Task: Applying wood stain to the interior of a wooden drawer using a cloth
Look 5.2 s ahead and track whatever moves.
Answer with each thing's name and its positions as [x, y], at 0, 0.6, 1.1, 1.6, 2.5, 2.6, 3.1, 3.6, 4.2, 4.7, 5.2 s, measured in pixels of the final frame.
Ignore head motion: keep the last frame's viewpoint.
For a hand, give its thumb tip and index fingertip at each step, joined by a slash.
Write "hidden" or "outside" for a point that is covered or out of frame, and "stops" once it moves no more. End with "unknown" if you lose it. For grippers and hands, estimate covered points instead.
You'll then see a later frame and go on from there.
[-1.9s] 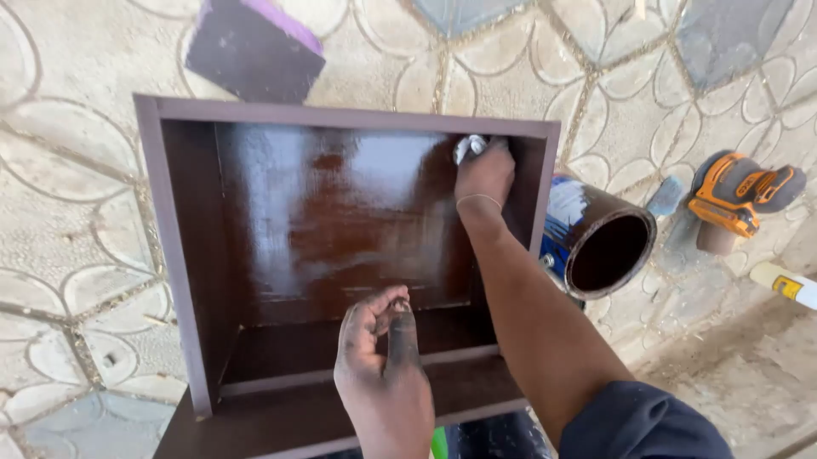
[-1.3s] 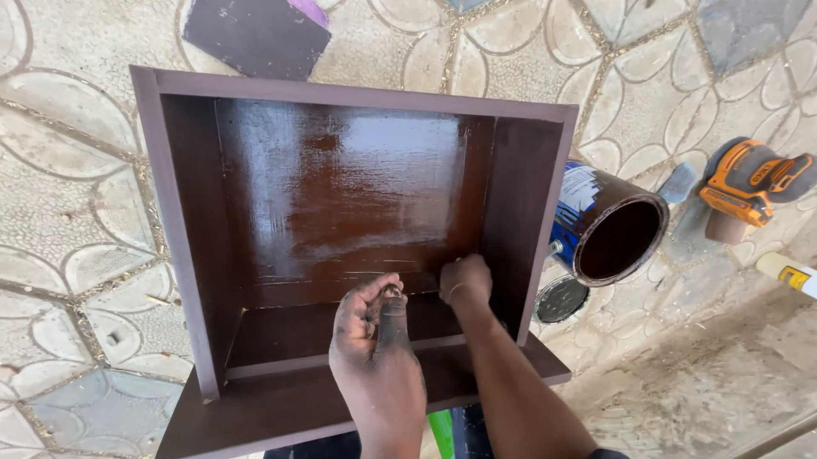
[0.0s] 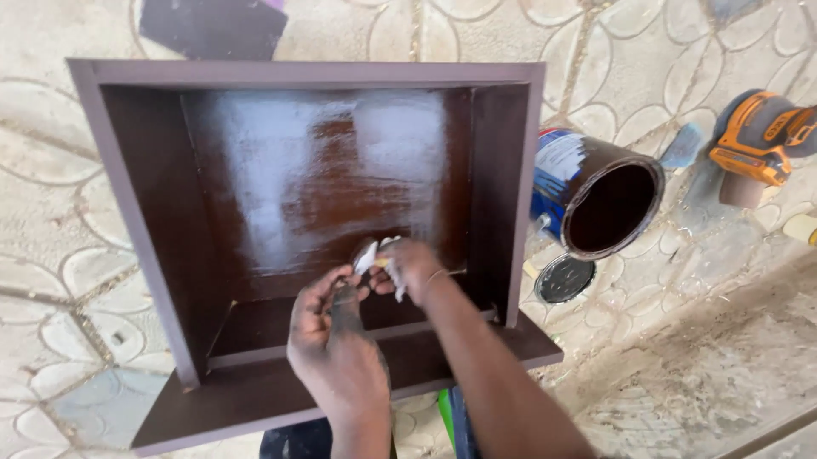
dark brown wooden drawer: [329, 223] [329, 223] [299, 226] [279, 233] [290, 152] [322, 205] stops
stain-soaked white cloth: [374, 260] [514, 311] [428, 340] [385, 370] [407, 319] [458, 311] [589, 219] [576, 195] [586, 235] [595, 232] [518, 261]
left hand: [350, 287]/[349, 270] [445, 328]/[460, 337] [396, 401]/[388, 392] [319, 445]/[310, 423] [212, 429]/[122, 369] [333, 449]/[253, 381] [632, 402]/[608, 330] [609, 375]/[581, 317] [584, 365]/[561, 322] [568, 361]/[552, 322] [545, 392]/[527, 451]
right hand: [391, 252]/[384, 254] [515, 304]/[531, 279] [436, 338]/[437, 318] [398, 368]/[396, 347] [401, 309]/[400, 291] [459, 302]/[465, 282] [589, 224]/[600, 203] [578, 200]/[577, 188] [594, 224]/[586, 213] [601, 218]/[602, 223] [528, 250]/[513, 236]

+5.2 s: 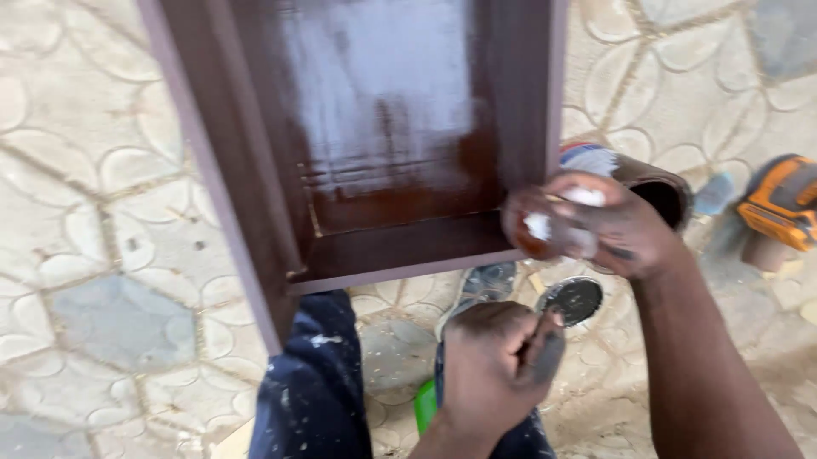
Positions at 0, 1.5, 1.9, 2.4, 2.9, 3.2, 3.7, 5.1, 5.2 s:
dark brown wooden drawer: [377, 134] [360, 110] [362, 106] [350, 103] [372, 100] [356, 113] [361, 107] [364, 133] [364, 133]
stain-soaked white cloth: [543, 223] [354, 209] [311, 232] [436, 183] [422, 185] [414, 186] [401, 187] [607, 210] [606, 209]
left hand: [549, 320]/[519, 367] [160, 207]/[192, 217] [166, 205]/[193, 217] [150, 198]/[176, 208] [222, 186]/[256, 206] [197, 189]/[234, 207] [213, 174]/[236, 184] [609, 337]/[600, 296] [608, 336]/[599, 295]
right hand: [556, 213]/[544, 199] [374, 214]/[354, 177] [331, 243]/[316, 248] [430, 216]/[427, 214] [327, 239]/[329, 229] [457, 208]/[460, 211] [404, 195]/[408, 195] [606, 211]/[611, 204] [606, 209]/[609, 203]

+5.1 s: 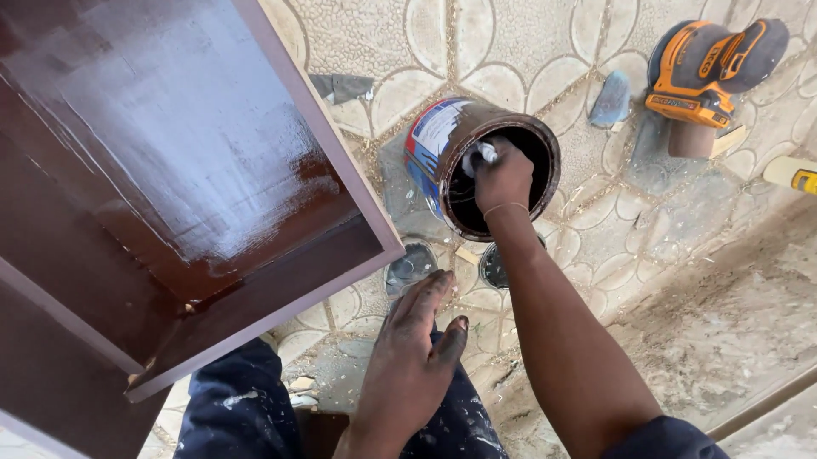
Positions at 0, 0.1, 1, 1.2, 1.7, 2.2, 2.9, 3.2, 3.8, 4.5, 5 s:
dark brown wooden drawer: [172, 191] [172, 191] [172, 191] [172, 191] [172, 191] [162, 140] [173, 159] [169, 150] [155, 159] [146, 150] [165, 145]
stain-soaked white cloth: [481, 157] [480, 155] [482, 200] [486, 201] [452, 210] [309, 230] hidden hidden hidden hidden hidden
left hand: [459, 328]/[450, 280] [458, 326]/[449, 278] [437, 319]/[432, 279] [428, 318]/[427, 280] [220, 302]/[220, 282] outside outside outside outside outside outside
right hand: [479, 159]/[485, 148] [479, 157]/[482, 148] [486, 182]/[475, 181] [487, 176]/[486, 183] [450, 195]/[433, 185] [297, 240]/[300, 231] [214, 320]/[213, 319] [167, 330]/[168, 334] [172, 321]/[172, 326] [269, 273]/[272, 269] [254, 285]/[276, 278]

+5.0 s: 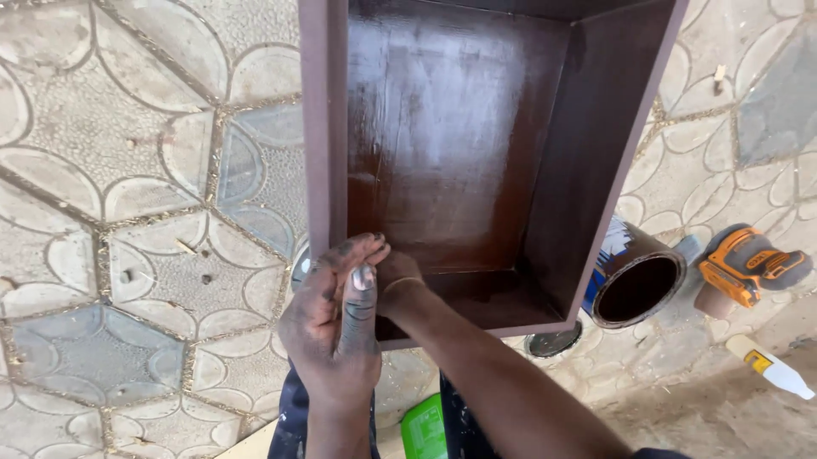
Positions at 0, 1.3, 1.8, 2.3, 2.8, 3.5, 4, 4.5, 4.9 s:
dark brown wooden drawer: [466, 153] [474, 168] [471, 175] [477, 178] [476, 185] [490, 193] [525, 183] stops
stain-soaked white cloth: hidden [467, 294] [484, 303] [499, 311] [512, 319] [350, 366] [379, 364] [360, 356] [354, 352]
left hand: [370, 273]/[372, 246] [321, 284]/[341, 250] [339, 282]/[356, 252] [336, 285]/[347, 253] [337, 273]/[346, 246] [368, 271]/[383, 247] [395, 250]/[426, 247] [378, 228]/[414, 240] [371, 213]/[404, 235]
right hand: [409, 277]/[425, 277] [484, 309]/[482, 307] [502, 265]/[505, 271] [497, 275]/[504, 282] [519, 314]/[523, 318] [356, 374]/[357, 342] [403, 353]/[398, 345] [366, 357]/[363, 352] [352, 303]/[353, 312]

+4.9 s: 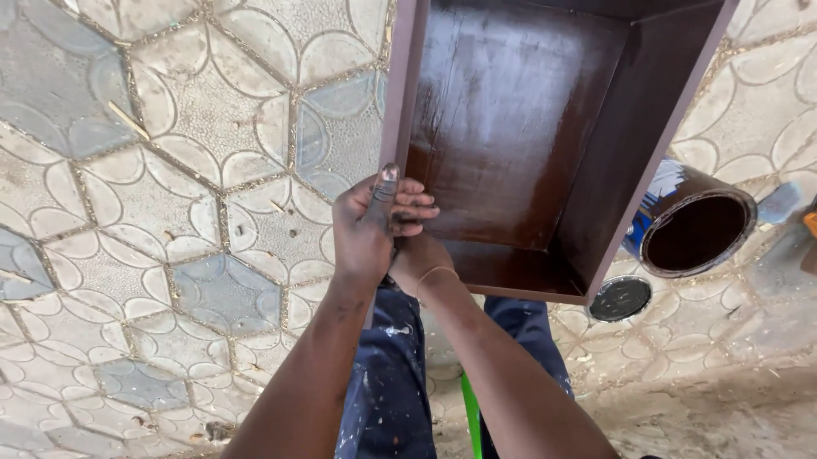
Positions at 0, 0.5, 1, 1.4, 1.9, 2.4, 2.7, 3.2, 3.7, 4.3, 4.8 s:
dark brown wooden drawer: [530, 140] [524, 138] [527, 138] [536, 155] [529, 157] [540, 163] [537, 157] [552, 159] [574, 157] stops
stain-soaked white cloth: [396, 291] [391, 289] [586, 313] [461, 305] [588, 327] [401, 320] [572, 324] [422, 298] [663, 311] [686, 230] [677, 216]
left hand: [387, 171]/[417, 189] [386, 168]/[413, 188] [404, 182]/[417, 187] [420, 185]/[435, 201] [423, 185]/[440, 203] [435, 189]/[447, 205] [441, 188]/[453, 200] [438, 176]/[457, 198] [573, 305]/[577, 310] [729, 366]/[709, 313] [719, 346]/[702, 305]
right hand: [397, 256]/[399, 265] [393, 289]/[402, 263] [568, 318]/[576, 302] [458, 317]/[462, 300] [589, 331]/[592, 325] [419, 312]/[417, 303] [582, 330]/[584, 327] [427, 295]/[433, 284] [659, 307]/[701, 305] [686, 230]/[692, 224] [676, 220]/[678, 214]

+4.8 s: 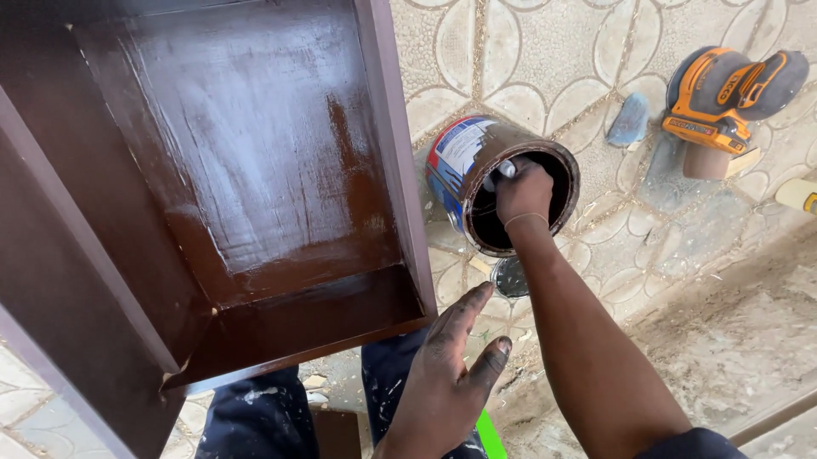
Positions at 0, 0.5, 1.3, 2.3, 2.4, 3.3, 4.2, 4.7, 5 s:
dark brown wooden drawer: [217, 191] [217, 191] [217, 191] [223, 149] [230, 155] [204, 139] [216, 141] [225, 156] [227, 148]
stain-soaked white cloth: [502, 172] [496, 221] [528, 240] [185, 220] [216, 273] [66, 77] [154, 190] [136, 135] [56, 89]
left hand: [499, 347]/[487, 292] [480, 330]/[474, 290] [326, 297]/[336, 267] [68, 153]/[37, 146] [74, 147]/[39, 145] [18, 146]/outside [34, 144]/[10, 150] [43, 159]/[21, 165] [45, 164]/[16, 168]
right hand: [501, 178]/[503, 169] [509, 206]/[504, 197] [535, 229]/[496, 199] [177, 222]/[177, 224] [212, 265]/[207, 276] [85, 96]/[44, 55] [143, 187]/[147, 179] [136, 137]/[151, 135] [58, 80]/[31, 59]

